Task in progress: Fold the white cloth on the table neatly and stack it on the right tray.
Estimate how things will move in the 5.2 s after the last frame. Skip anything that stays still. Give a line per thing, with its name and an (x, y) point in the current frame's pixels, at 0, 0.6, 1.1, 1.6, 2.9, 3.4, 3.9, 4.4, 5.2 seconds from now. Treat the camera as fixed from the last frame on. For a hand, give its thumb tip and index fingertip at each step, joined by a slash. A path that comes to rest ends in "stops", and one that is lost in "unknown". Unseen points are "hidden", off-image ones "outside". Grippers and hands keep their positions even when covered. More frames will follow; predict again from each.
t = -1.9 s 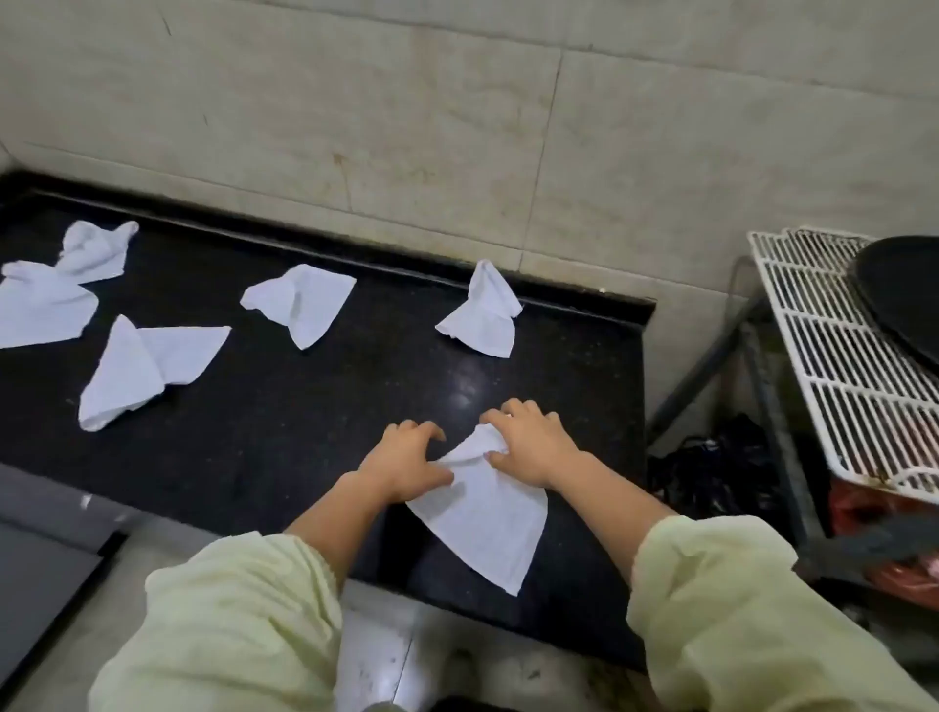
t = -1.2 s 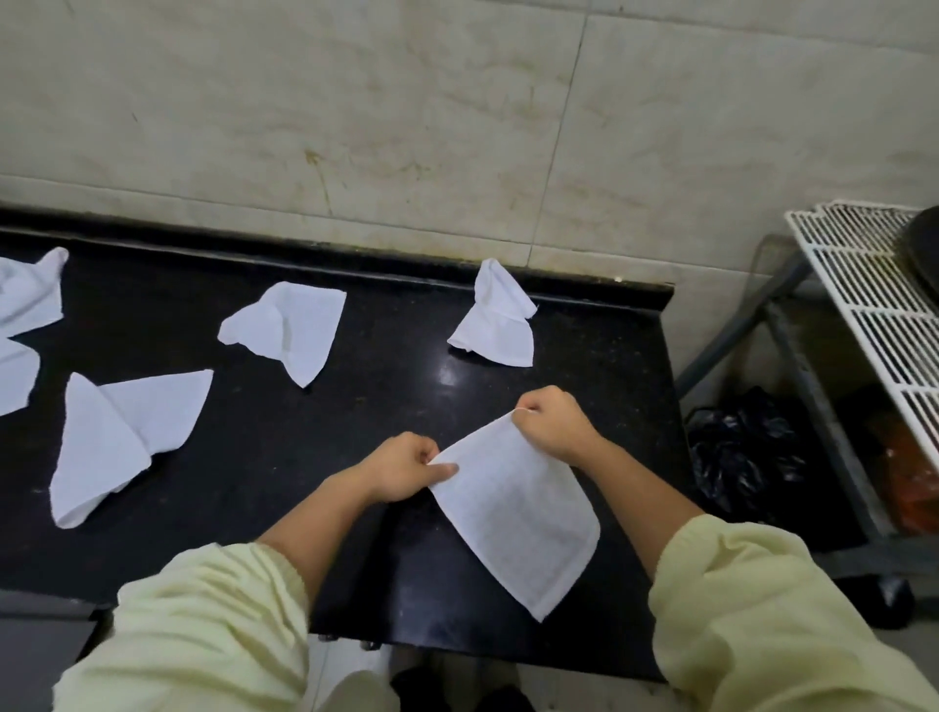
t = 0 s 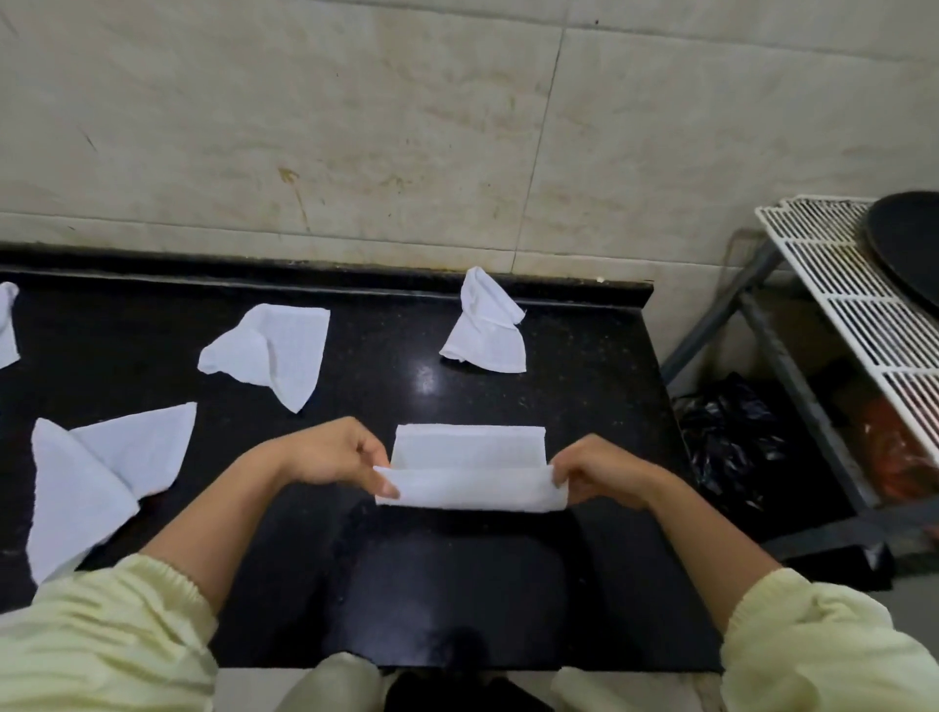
small white cloth: (471, 470) (473, 471) (471, 461) (466, 461) (455, 464) (413, 466) (416, 460) (418, 468) (433, 455)
left hand: (397, 498)/(381, 493) (406, 447)/(386, 462) (402, 430)/(388, 447) (428, 474)/(394, 450) (398, 489)/(385, 468) (399, 490)/(384, 467) (397, 490)/(382, 468) (367, 473)/(377, 477) (414, 460)/(417, 456)
right hand: (556, 480)/(547, 484) (545, 448)/(550, 461) (541, 432)/(540, 447) (526, 473)/(534, 479) (517, 447)/(523, 447) (419, 459)/(422, 455) (405, 474)/(408, 461) (452, 452)/(446, 456) (466, 458)/(459, 453)

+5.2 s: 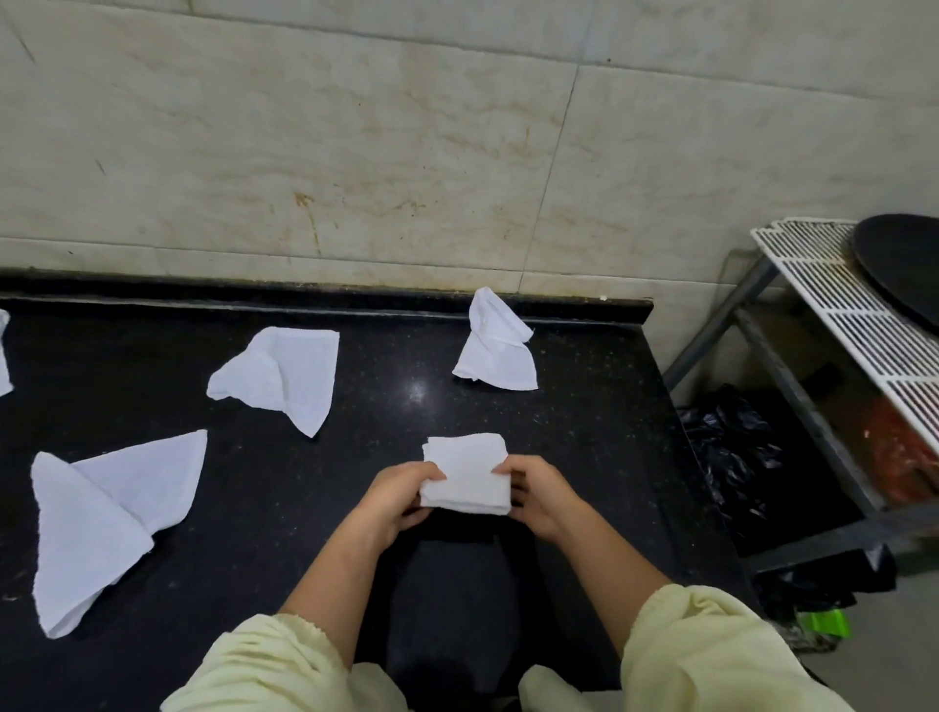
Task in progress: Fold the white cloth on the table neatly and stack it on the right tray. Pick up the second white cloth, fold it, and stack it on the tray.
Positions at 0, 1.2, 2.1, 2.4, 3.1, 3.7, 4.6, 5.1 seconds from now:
small white cloth: (467, 474) outside outside outside outside stops
small white cloth: (496, 344) (496, 344) (496, 344) (496, 344) (496, 344) (496, 344) (509, 341) (526, 345)
left hand: (442, 480)/(445, 476) outside outside/(933, 312) outside (541, 317)/(539, 312) (472, 387)/(461, 359) (480, 350)/(480, 352) (473, 292)/(465, 301)
right hand: (494, 477)/(484, 471) outside outside outside (609, 309)/(605, 303) (513, 387)/(518, 370) (536, 322)/(535, 326) (577, 286)/(587, 298)

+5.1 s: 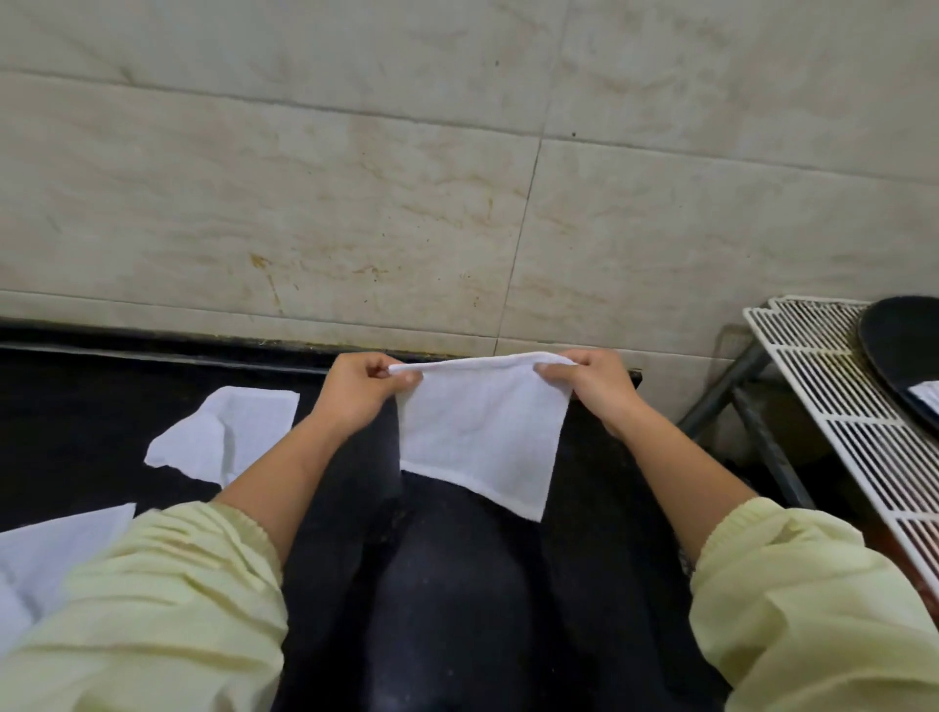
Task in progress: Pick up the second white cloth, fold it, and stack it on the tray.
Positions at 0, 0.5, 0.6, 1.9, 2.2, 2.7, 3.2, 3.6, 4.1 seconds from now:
small white cloth: (481, 430) (468, 424) (472, 461) (461, 528) (459, 525) (459, 527) (459, 530) (460, 530) (431, 529)
left hand: (418, 374)/(409, 382) (389, 425)/(393, 419) (391, 467)/(391, 462) (388, 505)/(381, 519) (399, 513)/(381, 512) (411, 570)/(388, 537) (410, 573)/(387, 537) (403, 571)/(386, 538) (386, 564)/(385, 532)
right hand: (536, 369)/(547, 383) (539, 415)/(539, 413) (540, 457)/(540, 454) (519, 486)/(529, 494) (522, 493)/(531, 492) (536, 533)/(544, 543) (531, 533)/(539, 536) (527, 516)/(532, 519) (460, 510)/(466, 503)

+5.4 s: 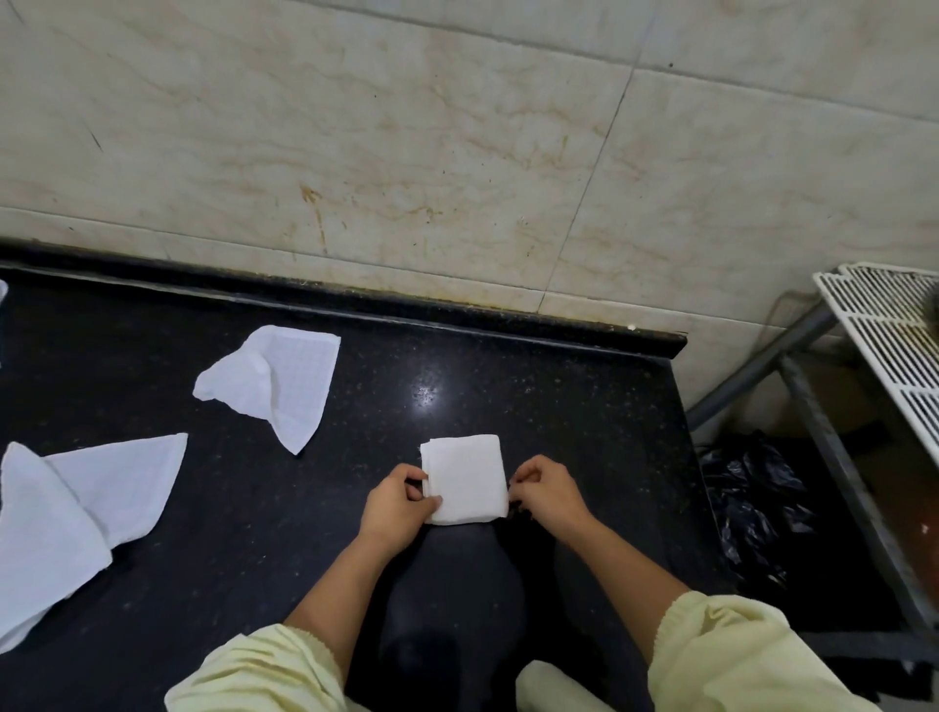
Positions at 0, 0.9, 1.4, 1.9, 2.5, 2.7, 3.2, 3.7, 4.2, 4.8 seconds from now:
small white cloth: (465, 479) (463, 477) (464, 481) (467, 479) (522, 463) (574, 422) (843, 336) outside outside outside
left hand: (436, 499)/(427, 479) (437, 502)/(428, 479) (422, 499)/(422, 498) (448, 485)/(430, 493) (503, 479)/(503, 456) (560, 431)/(561, 417) (900, 340)/(897, 312) outside outside outside
right hand: (512, 495)/(513, 484) (504, 502)/(513, 491) (525, 493)/(525, 487) (494, 487)/(496, 486) (552, 477)/(546, 456) (612, 435)/(602, 408) outside outside outside outside

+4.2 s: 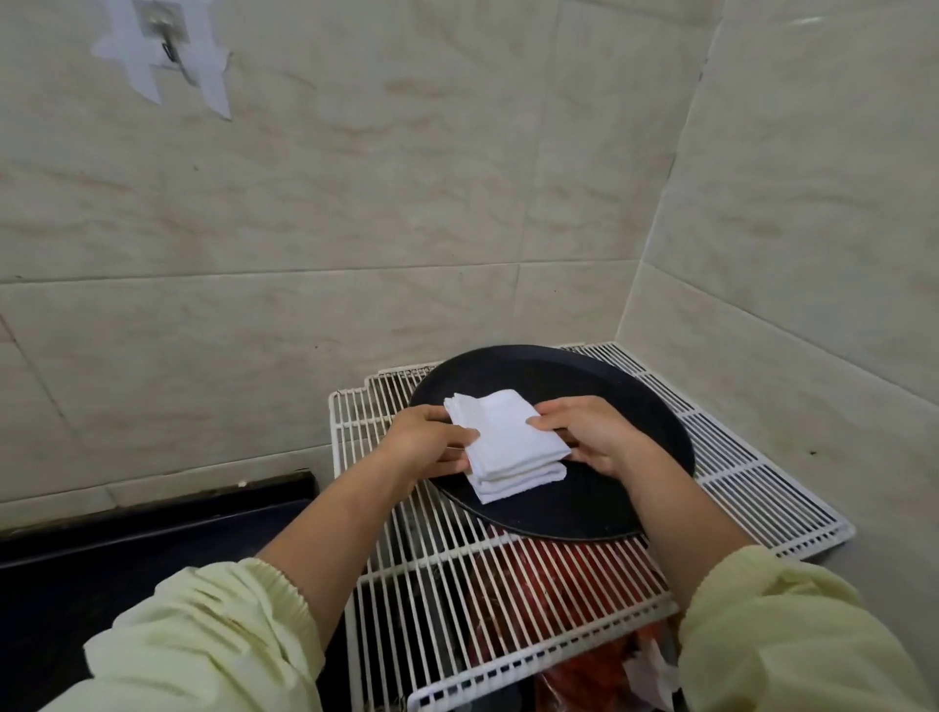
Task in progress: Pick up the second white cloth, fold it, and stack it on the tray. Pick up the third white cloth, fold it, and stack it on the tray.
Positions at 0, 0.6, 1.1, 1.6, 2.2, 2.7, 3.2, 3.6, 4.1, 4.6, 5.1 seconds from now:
left hand: (479, 436)/(464, 418) (478, 453)/(445, 427) (186, 492)/(193, 471) outside outside outside outside outside outside outside outside
right hand: (530, 425)/(528, 412) (538, 434)/(545, 417) (270, 483)/(266, 460) outside outside outside outside outside outside outside outside

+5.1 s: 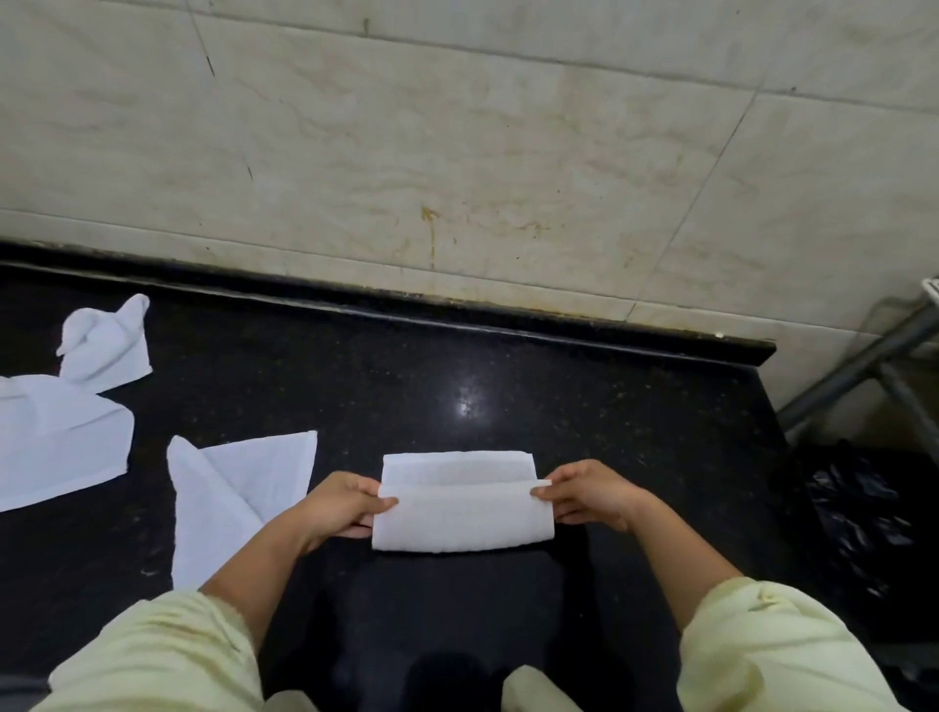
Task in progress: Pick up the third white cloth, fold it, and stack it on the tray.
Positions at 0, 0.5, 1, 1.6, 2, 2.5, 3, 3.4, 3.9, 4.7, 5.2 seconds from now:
small white cloth: (462, 504) (459, 491) (460, 490) (459, 490) (459, 491) (456, 488) (425, 485) (418, 486) (417, 487) (420, 491) (433, 500)
left hand: (399, 502)/(399, 507) (390, 463)/(376, 479) (392, 463)/(372, 460) (407, 519)/(387, 486) (408, 519)/(388, 486) (393, 519)/(383, 484) (394, 521)/(383, 485) (382, 505)/(383, 483) (370, 491)/(382, 484) (376, 492)/(368, 496) (401, 498)/(400, 496)
right hand: (530, 495)/(536, 493) (521, 462)/(528, 463) (530, 455)/(541, 449) (526, 498)/(547, 492) (532, 505)/(539, 507) (520, 475)/(522, 474) (428, 472)/(435, 463) (402, 488)/(405, 479) (395, 495)/(392, 487) (474, 487)/(466, 488) (451, 497)/(450, 492)

